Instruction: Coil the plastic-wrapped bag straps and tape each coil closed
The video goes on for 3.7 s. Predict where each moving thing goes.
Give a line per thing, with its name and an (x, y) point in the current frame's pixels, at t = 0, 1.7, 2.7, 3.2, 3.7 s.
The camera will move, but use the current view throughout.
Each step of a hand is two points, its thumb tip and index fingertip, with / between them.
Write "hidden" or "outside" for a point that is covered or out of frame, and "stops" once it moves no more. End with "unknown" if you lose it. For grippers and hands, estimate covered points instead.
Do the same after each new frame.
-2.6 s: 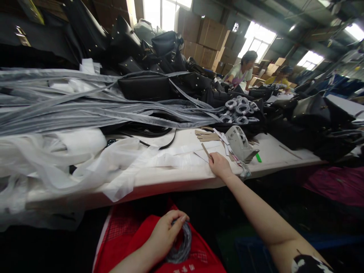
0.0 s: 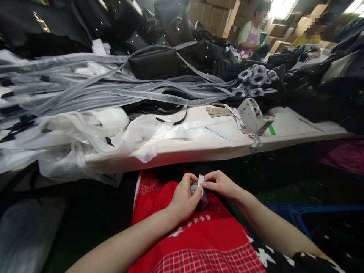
coiled plastic-wrapped strap: (199, 196) hidden (214, 150) (216, 149) hidden
right hand: (201, 186)/(203, 189) (267, 129)/(271, 133) (216, 162)/(211, 162) (219, 154)/(214, 152) (259, 98)/(259, 102)

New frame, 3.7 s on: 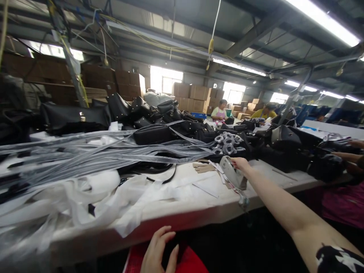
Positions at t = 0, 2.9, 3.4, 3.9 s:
bundle of long plastic-wrapped straps: (117, 154) (134, 140) (134, 142) (136, 143)
left hand: (174, 247)/(175, 234) (120, 160)/(123, 167) stops
right hand: (230, 157)/(231, 160) (158, 154)/(162, 159) (151, 149)/(151, 152) (155, 153)/(156, 155)

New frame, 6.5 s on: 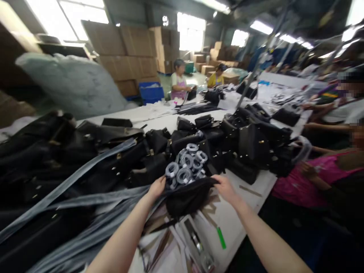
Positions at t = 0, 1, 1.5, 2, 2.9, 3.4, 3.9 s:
black cloth bag: (188, 199) (197, 206) (194, 203) (189, 202) (197, 190) (190, 197) (188, 196)
bunch of coiled straps: (187, 166) (176, 172) (168, 169) stops
bundle of long plastic-wrapped straps: (91, 239) (91, 239) (91, 239) (91, 239) outside (61, 258) (61, 258)
left hand: (165, 180)/(166, 179) (176, 197)/(175, 197) (172, 195)/(172, 193) unknown
right hand: (212, 186)/(208, 185) (173, 191)/(170, 188) (177, 183)/(175, 180) (189, 185)/(190, 182) (206, 164)/(206, 164) (179, 180)/(178, 180) (178, 179)/(176, 174)

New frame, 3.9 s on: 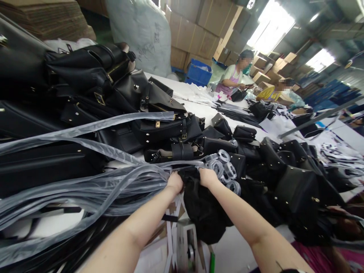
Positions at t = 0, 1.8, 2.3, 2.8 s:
black cloth bag: (205, 205) hidden (215, 213) (222, 217)
bunch of coiled straps: (222, 171) hidden (224, 184) (229, 194)

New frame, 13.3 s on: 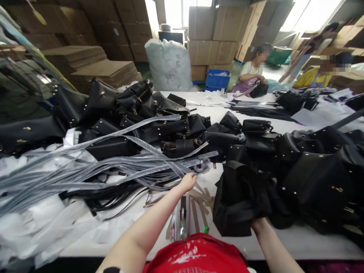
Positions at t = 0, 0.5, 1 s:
black cloth bag: hidden (231, 194) (225, 188)
coiled strap with white band: (200, 165) (206, 161) (213, 180)
left hand: (198, 176)/(199, 176) (205, 161)/(204, 164) (211, 175)/(210, 180)

